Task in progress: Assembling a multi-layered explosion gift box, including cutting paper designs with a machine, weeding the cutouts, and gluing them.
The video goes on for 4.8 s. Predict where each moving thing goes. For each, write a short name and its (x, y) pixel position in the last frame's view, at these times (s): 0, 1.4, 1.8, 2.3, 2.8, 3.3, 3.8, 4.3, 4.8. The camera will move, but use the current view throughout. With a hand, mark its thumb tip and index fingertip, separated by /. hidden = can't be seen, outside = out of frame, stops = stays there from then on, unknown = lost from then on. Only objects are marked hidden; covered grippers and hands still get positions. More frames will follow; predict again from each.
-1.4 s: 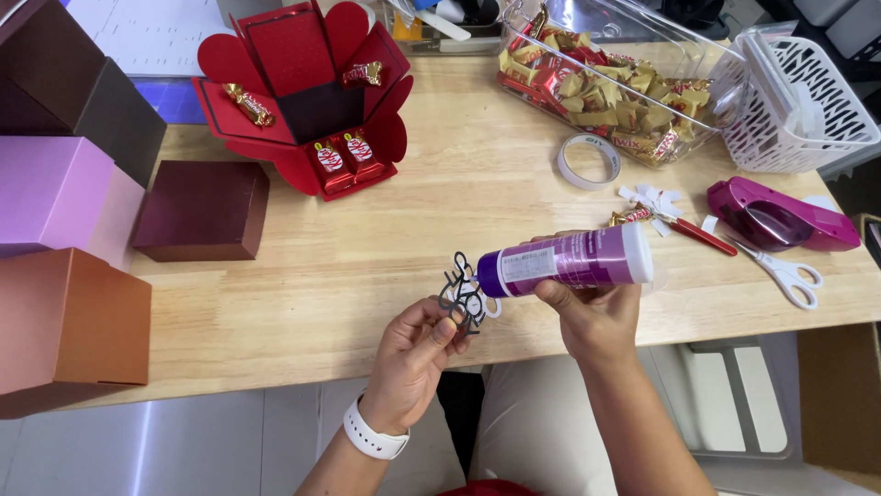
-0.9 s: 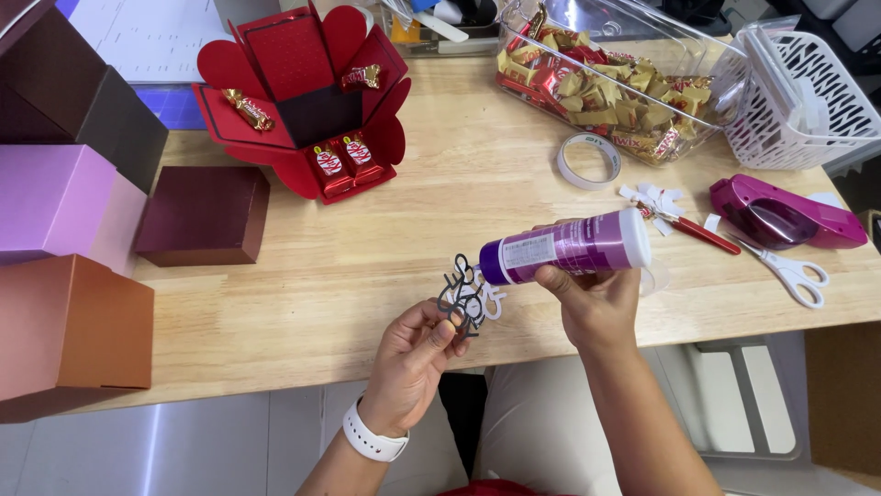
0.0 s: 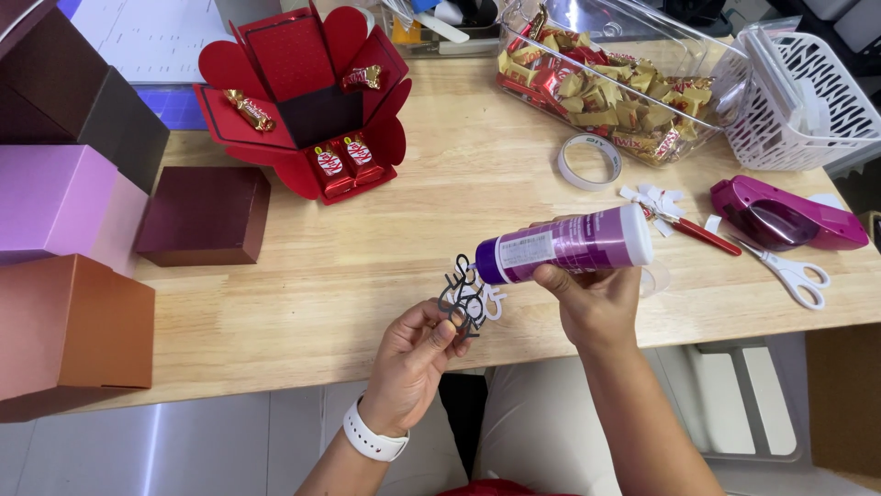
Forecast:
purple glue bottle: (564, 247) (556, 246) (561, 255) (555, 266) (548, 262) (562, 257) (559, 264) (551, 260) (552, 270)
right hand: (540, 270)/(576, 227) (530, 272)/(566, 226) (530, 282)/(560, 235) (524, 296)/(547, 246) (517, 293)/(545, 240) (533, 285)/(572, 232) (529, 294)/(560, 243) (524, 290)/(552, 235) (522, 300)/(545, 247)

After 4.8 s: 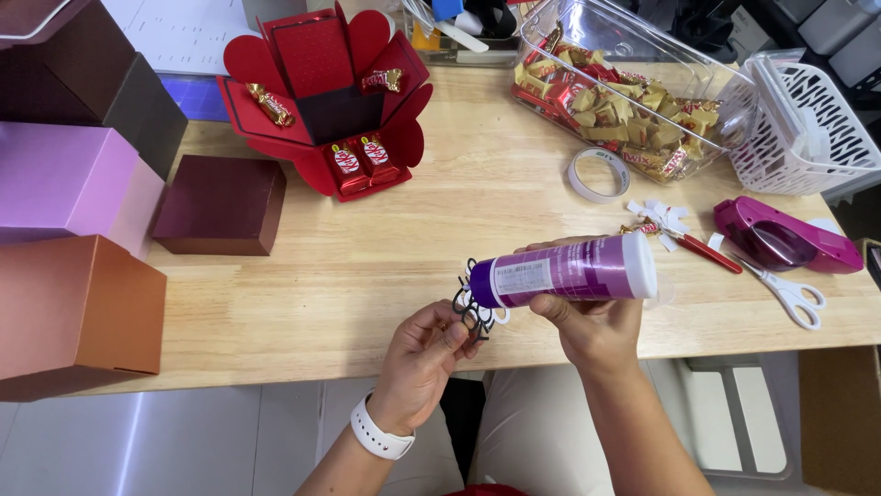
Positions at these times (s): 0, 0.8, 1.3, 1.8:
purple glue bottle: (563, 274) (552, 287) (564, 274) (550, 291)
right hand: (533, 302)/(557, 253) (523, 321)/(544, 263) (537, 302)/(565, 252) (522, 323)/(547, 264)

